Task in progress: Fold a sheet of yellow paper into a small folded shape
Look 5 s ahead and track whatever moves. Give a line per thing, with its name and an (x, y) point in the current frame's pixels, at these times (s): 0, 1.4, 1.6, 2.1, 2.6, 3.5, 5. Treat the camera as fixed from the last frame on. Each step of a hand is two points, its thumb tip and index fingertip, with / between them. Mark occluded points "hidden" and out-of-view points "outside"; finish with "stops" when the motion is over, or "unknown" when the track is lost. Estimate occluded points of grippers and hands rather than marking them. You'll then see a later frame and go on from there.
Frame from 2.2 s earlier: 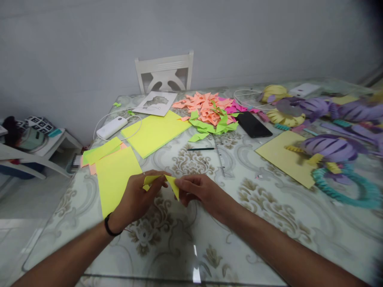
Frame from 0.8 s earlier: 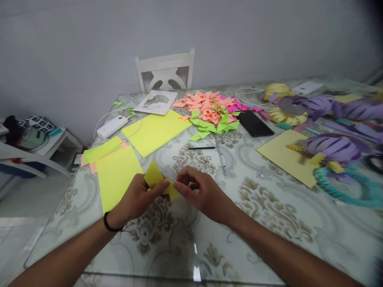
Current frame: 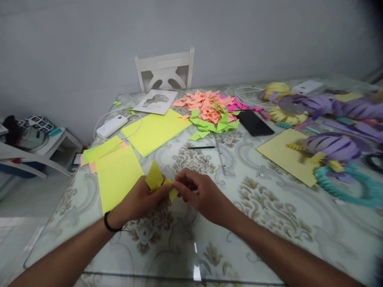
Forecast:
small folded yellow paper: (160, 181) (166, 188) (167, 189) (165, 186) (167, 192) (160, 181) (160, 191)
left hand: (172, 183)/(166, 199) (175, 194)/(170, 200) (176, 196)/(168, 204) (175, 192)/(168, 201) (177, 200)/(170, 208) (169, 183)/(165, 203) (163, 170)/(164, 184)
right hand: (172, 183)/(176, 189) (173, 189)/(174, 192) (173, 190)/(174, 194) (175, 189)/(177, 194) (176, 197)/(180, 201) (173, 190)/(182, 202) (178, 190)/(171, 191)

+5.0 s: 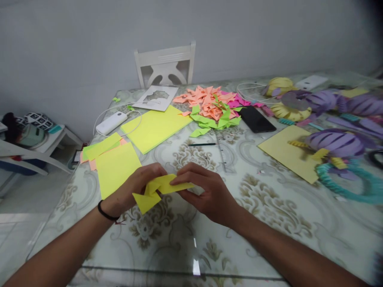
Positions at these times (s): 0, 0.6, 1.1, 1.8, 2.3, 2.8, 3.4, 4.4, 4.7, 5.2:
small folded yellow paper: (160, 187) (166, 179) (166, 183) (164, 188) (166, 185) (170, 179) (171, 178) (168, 184) (172, 196) (170, 193)
left hand: (163, 167)/(164, 181) (167, 174)/(164, 163) (170, 177)/(167, 173) (170, 182)/(171, 173) (171, 182)/(169, 175) (172, 185)/(172, 173) (176, 190)/(173, 177) (175, 189)/(173, 184) (177, 191)/(173, 194) (173, 182)/(172, 185)
right hand: (178, 187)/(172, 187) (182, 179)/(179, 177) (172, 191)/(168, 184) (172, 193)/(171, 191) (171, 189)/(173, 192) (173, 182)/(182, 187) (175, 182)/(185, 186) (174, 185)/(178, 182) (173, 186)/(174, 174) (171, 188)/(178, 194)

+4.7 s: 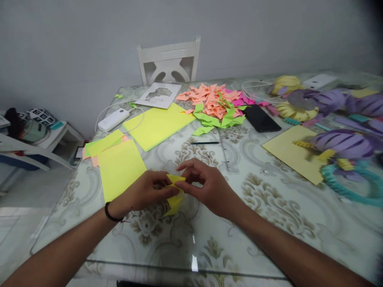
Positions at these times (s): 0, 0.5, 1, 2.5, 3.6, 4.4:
small folded yellow paper: (174, 194) (172, 190) (172, 190) (169, 200) (167, 175) (166, 192)
left hand: (179, 188)/(175, 191) (175, 180)/(174, 182) (175, 179)/(175, 184) (175, 195)/(181, 199) (170, 174)/(168, 168) (173, 178)/(171, 186)
right hand: (176, 183)/(176, 171) (173, 185)/(180, 191) (176, 183)/(179, 190) (178, 184)/(184, 201) (180, 173)/(180, 174) (178, 181)/(173, 176)

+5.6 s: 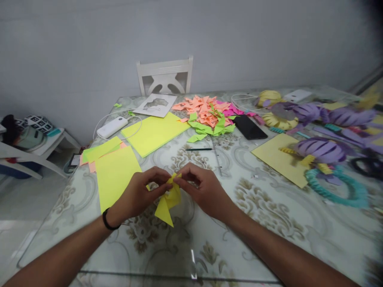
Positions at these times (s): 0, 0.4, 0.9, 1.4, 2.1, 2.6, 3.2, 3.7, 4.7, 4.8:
small folded yellow paper: (169, 199) (167, 198) (166, 198) (165, 198) (165, 204) (164, 206) (168, 202) (174, 206) (174, 203) (173, 198)
left hand: (171, 185)/(170, 180) (170, 183)/(170, 181) (170, 185)/(171, 183) (169, 183)/(171, 183) (171, 186)/(169, 194) (172, 188)/(171, 196) (171, 185)/(164, 196) (171, 192)/(166, 203) (173, 208)/(166, 214) (173, 201)/(166, 210)
right hand: (173, 179)/(177, 182) (174, 179)/(177, 181) (175, 177)/(180, 182) (177, 178)/(182, 183) (173, 180)/(175, 185) (172, 186)/(175, 191) (175, 180)/(179, 190) (175, 182)/(182, 192) (172, 182)/(175, 188) (175, 178)/(174, 175)

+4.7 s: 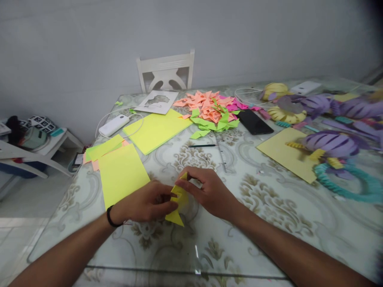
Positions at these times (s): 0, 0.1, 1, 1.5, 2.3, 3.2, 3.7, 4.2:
small folded yellow paper: (178, 199) (177, 195) (169, 169) (176, 175) (173, 179) (174, 177) (174, 180) (176, 182)
left hand: (178, 205)/(170, 211) (177, 198)/(170, 207) (171, 173)/(170, 193) (168, 177)/(171, 175) (172, 179)/(172, 179) (170, 177)/(165, 180) (171, 178)/(169, 176) (173, 178)/(172, 181)
right hand: (176, 178)/(178, 185) (178, 175)/(178, 172) (177, 179)/(177, 179) (179, 174)/(178, 174) (175, 180)/(176, 179) (178, 177)/(181, 181) (178, 178)/(181, 183) (178, 178)/(182, 180)

